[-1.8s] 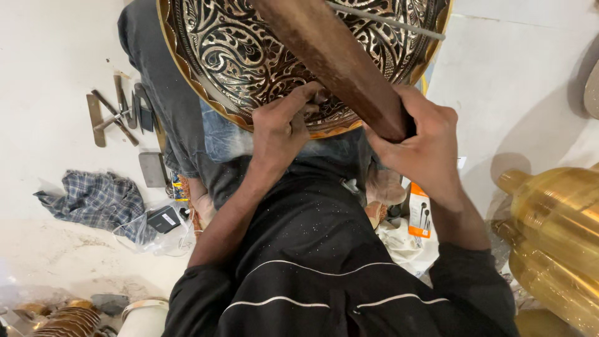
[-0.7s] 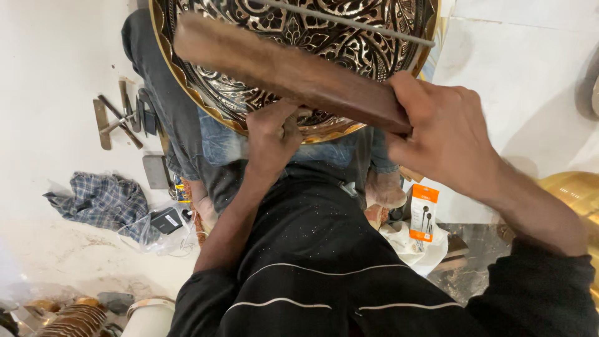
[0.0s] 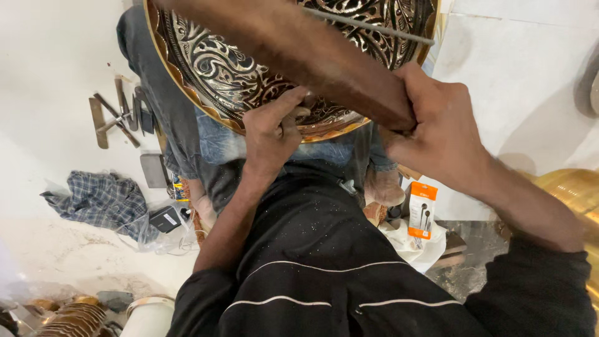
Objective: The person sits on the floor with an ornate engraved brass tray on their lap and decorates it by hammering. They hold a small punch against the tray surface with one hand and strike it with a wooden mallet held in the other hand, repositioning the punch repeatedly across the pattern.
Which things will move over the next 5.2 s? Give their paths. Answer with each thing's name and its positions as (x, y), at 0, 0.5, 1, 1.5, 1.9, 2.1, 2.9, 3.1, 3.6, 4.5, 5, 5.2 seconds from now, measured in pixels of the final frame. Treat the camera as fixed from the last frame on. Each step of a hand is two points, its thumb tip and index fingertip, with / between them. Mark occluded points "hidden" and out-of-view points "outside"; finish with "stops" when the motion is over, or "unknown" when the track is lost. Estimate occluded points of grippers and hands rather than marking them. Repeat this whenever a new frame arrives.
wooden mallet stick: (295, 49) (288, 70) (293, 84) (294, 80) (335, 38) (280, 62) (278, 61) (298, 73) (394, 66) (301, 77) (294, 58) (304, 50)
small metal punch: (307, 100) (301, 109) (300, 112) (300, 112) (308, 97) (300, 106) (298, 106) (300, 106) (311, 96) (294, 108) (299, 103) (304, 101)
left hand: (293, 109)/(301, 96) (293, 111)/(302, 100) (292, 111)/(301, 98) (291, 112)/(300, 97) (290, 111)/(301, 91) (287, 111)/(302, 88) (289, 111)/(302, 91) (289, 111)/(297, 94) (287, 107)/(309, 89) (281, 117)/(300, 92) (280, 113)/(302, 92) (279, 111)/(300, 93)
right hand: (390, 129)/(397, 93) (393, 133)/(400, 101) (392, 134)/(396, 103) (390, 133)/(395, 103) (376, 117)/(391, 88) (378, 127)/(389, 96) (375, 122)/(379, 87) (391, 133)/(396, 103) (349, 146)/(366, 124) (384, 138)/(388, 104) (373, 135)/(383, 103) (373, 134)/(387, 103)

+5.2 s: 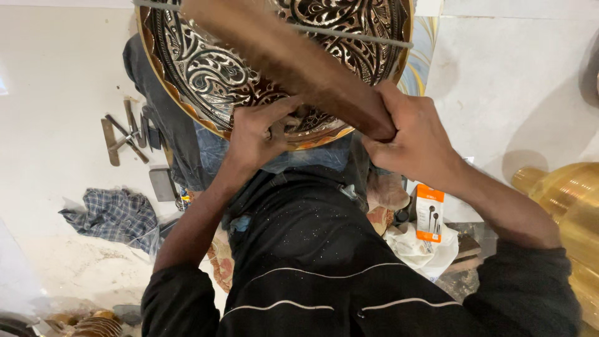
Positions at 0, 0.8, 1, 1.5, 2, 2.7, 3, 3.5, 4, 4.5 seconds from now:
wooden mallet stick: (295, 61) (287, 85) (292, 89) (289, 87) (298, 84) (357, 58) (332, 57) (337, 56) (325, 51) (280, 72)
small metal punch: (300, 110) (293, 119) (293, 119) (291, 119) (293, 115) (305, 106) (304, 106) (304, 107) (303, 107) (297, 112)
right hand: (367, 137)/(379, 107) (374, 141)/(381, 112) (377, 145)/(379, 113) (374, 146)/(375, 111) (379, 144)/(381, 116) (371, 121)/(387, 101) (372, 129)/(383, 106) (368, 124)/(384, 104) (367, 122)/(379, 95) (369, 132)/(373, 104)

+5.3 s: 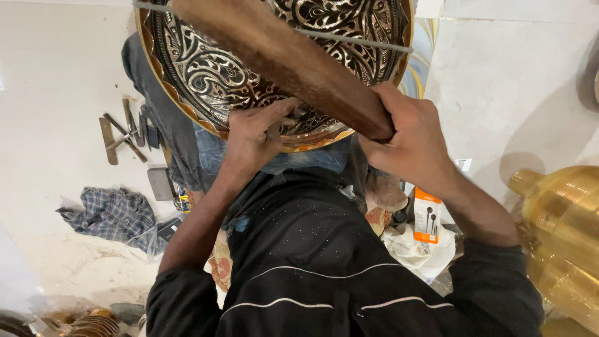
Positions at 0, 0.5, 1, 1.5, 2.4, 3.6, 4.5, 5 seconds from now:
wooden mallet stick: (290, 61) (271, 65) (415, 65) (362, 103) (375, 100) (390, 90) (413, 96) (377, 102)
small metal punch: (299, 110) (292, 115) (294, 99) (308, 107) (305, 98) (306, 103) stops
left hand: (272, 122)/(293, 101) (275, 122)/(292, 103) (278, 115)/(296, 95) (278, 128)/(303, 94) (283, 123)/(298, 89) (278, 128)/(300, 91) stops
right hand: (366, 135)/(369, 102) (359, 133)/(365, 102) (349, 139)/(356, 134) (368, 150)/(388, 140) (414, 142)/(420, 127) (422, 128)/(435, 122) (403, 126)/(423, 128) (412, 136)/(417, 120)

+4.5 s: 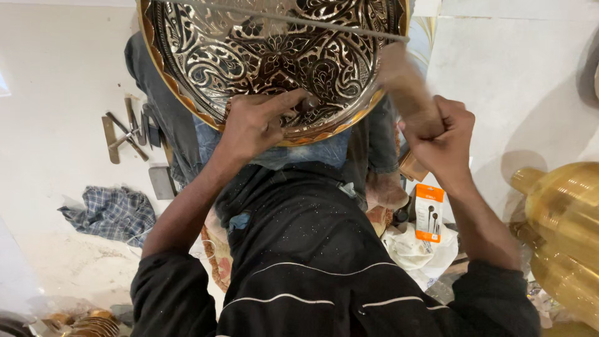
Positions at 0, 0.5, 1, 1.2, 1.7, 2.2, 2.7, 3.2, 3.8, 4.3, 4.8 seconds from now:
wooden mallet stick: (412, 94) (377, 101) (403, 95) (448, 89) (443, 86) (404, 105) (443, 98) (433, 126) (417, 116) (376, 127) (376, 114)
small metal punch: (309, 102) (305, 104) (310, 101) (314, 100) (315, 101) (317, 100) (321, 98) (306, 88) (327, 85) (318, 90) (310, 88)
left hand: (277, 120)/(301, 88) (280, 122)/(303, 90) (284, 115)/(306, 85) (285, 118)/(306, 88) (282, 118)/(308, 84) (280, 119)/(308, 86) (292, 115)/(312, 86) (286, 98)/(303, 70) (306, 107)/(329, 70) (297, 105)/(320, 76) (292, 113)/(311, 74)
right hand: (402, 124)/(422, 126) (411, 135)/(417, 118) (402, 130)/(417, 126) (398, 123)/(406, 128) (406, 127)/(414, 128) (401, 134)/(413, 130) (401, 120)/(412, 131) (377, 142)/(387, 142) (358, 142)/(365, 137) (341, 151)/(347, 145) (349, 141)/(357, 136)

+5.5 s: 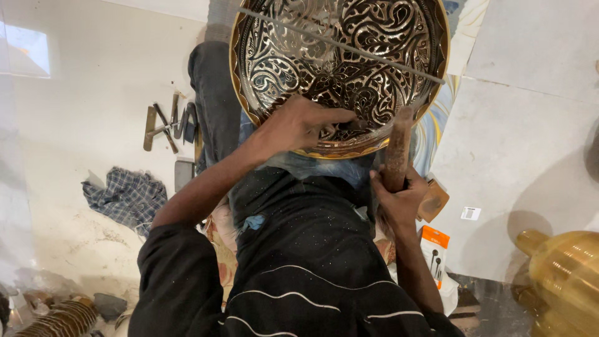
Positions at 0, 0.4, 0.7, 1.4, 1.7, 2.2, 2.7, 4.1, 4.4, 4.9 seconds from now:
wooden mallet stick: (398, 152) (391, 145) (389, 149) (442, 162) (397, 148) (397, 151) (427, 168) (425, 183) (399, 161) (389, 157)
small metal punch: (352, 124) (356, 129) (350, 128) (356, 131) (351, 131) (351, 133) (355, 136) (359, 139) (357, 135) (354, 132)
left hand: (321, 129)/(354, 113) (321, 129)/(356, 119) (324, 129)/(356, 117) (320, 132)/(356, 119) (320, 131)/(355, 119) (321, 130)/(354, 123) (317, 129)/(356, 123) (316, 133)/(358, 128) (320, 130)/(359, 126) (318, 127)/(357, 123)
right hand: (373, 173)/(384, 168) (374, 176)/(392, 178) (398, 173)/(408, 169) (411, 164)/(421, 174) (408, 183)/(419, 177) (405, 183)/(416, 178) (407, 176)/(415, 177) (404, 175)/(410, 181) (397, 181)/(407, 185) (391, 187)/(407, 177)

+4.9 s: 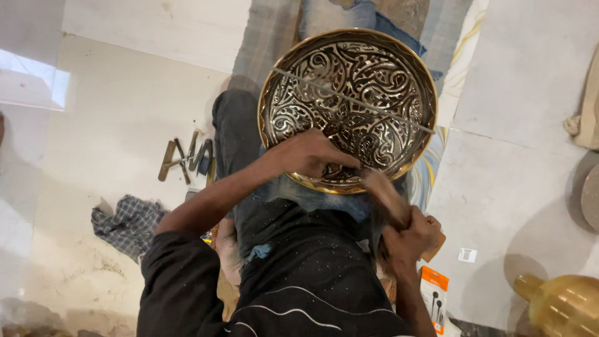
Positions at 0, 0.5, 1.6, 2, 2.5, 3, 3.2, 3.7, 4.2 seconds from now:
wooden mallet stick: (387, 198) (472, 265) (363, 162) (344, 149) (368, 154) (352, 148) (373, 156) (335, 154) (340, 152)
small metal punch: (356, 172) (319, 124) (332, 166) (320, 171) (331, 165) (322, 167) (332, 165) (316, 171) hidden
left hand: (323, 166)/(359, 164) (324, 149)/(329, 126) (312, 172)/(338, 158) (305, 164)/(329, 159) (310, 167)/(334, 157) (304, 166)/(325, 162) (307, 174)/(331, 157) (303, 171)/(328, 161) (308, 169)/(331, 160)
right hand: (389, 227)/(405, 218) (393, 218)/(411, 221) (378, 210)/(393, 196) (388, 208)/(399, 186) (389, 205)/(403, 188) (381, 206)/(399, 194) (385, 208)/(399, 195) (383, 211)/(397, 195) (383, 217)/(394, 201)

